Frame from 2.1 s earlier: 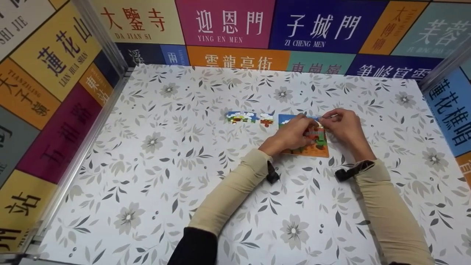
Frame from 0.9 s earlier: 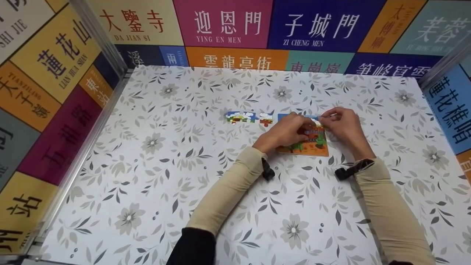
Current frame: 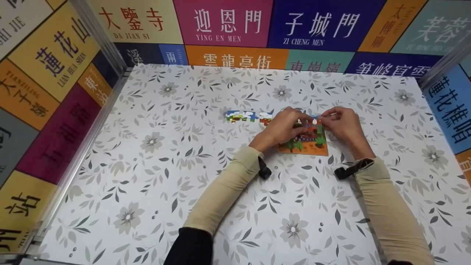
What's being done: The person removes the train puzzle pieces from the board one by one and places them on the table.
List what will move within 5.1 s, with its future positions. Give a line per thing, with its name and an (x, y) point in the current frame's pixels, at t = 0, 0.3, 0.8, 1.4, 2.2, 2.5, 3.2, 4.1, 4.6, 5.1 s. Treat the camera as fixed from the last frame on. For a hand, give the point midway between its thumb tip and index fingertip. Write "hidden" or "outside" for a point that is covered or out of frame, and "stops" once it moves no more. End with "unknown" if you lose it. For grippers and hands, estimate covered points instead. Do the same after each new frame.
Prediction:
red train carriage puzzle piece: (309, 129) (303, 127) (296, 127) (286, 125) (266, 126) (264, 129) (266, 130) hidden hidden hidden
left hand: (315, 122) (308, 119) (301, 120) (287, 121) (266, 122) (265, 124) (266, 124) (295, 129) (304, 129) (305, 131)

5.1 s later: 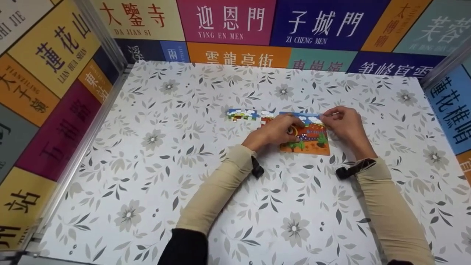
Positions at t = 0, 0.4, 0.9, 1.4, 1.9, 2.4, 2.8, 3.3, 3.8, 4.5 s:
train body and wheels puzzle piece: (304, 133) (304, 132) (303, 131) (303, 131) (302, 130) (298, 129) (291, 125) (280, 119) (267, 118) (249, 122)
left hand: (307, 131) (309, 128) (309, 125) (309, 126) (309, 125) (303, 123) (296, 119) (285, 115) (271, 115) (252, 119)

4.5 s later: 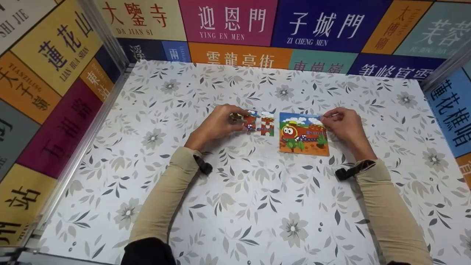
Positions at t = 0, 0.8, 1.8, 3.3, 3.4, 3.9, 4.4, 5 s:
left hand: (252, 120) (252, 128) (263, 124) (298, 132) (298, 132) (297, 131) (295, 130) (295, 128)

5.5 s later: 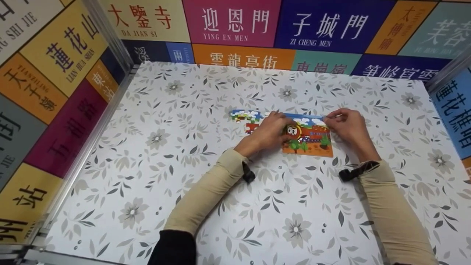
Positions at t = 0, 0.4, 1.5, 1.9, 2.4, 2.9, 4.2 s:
train face puzzle piece: (292, 130) (292, 132) (277, 118) (261, 115) (246, 119) (239, 126) (237, 126)
left hand: (299, 130) (299, 130) (281, 116) (265, 111) (249, 116) (242, 124) (240, 122)

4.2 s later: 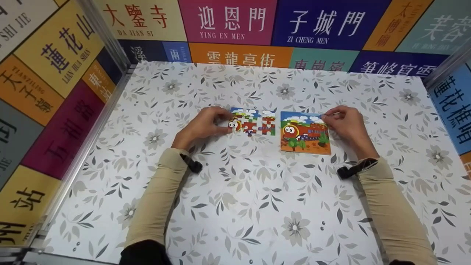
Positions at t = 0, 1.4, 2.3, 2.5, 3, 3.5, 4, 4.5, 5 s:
left hand: (238, 121) (281, 128) (323, 139) (325, 143) (327, 141) (325, 138) (326, 137) (322, 141) (320, 141)

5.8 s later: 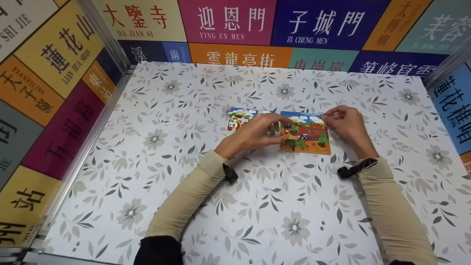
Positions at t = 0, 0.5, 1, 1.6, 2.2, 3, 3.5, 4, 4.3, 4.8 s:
orange desert corner puzzle piece: (290, 139) (274, 137) (267, 143) (268, 144) (268, 143) hidden hidden hidden hidden hidden
left hand: (294, 128) (278, 131) (273, 136) (274, 137) (274, 136) (294, 135) (309, 140) (314, 143) (313, 141) (313, 139)

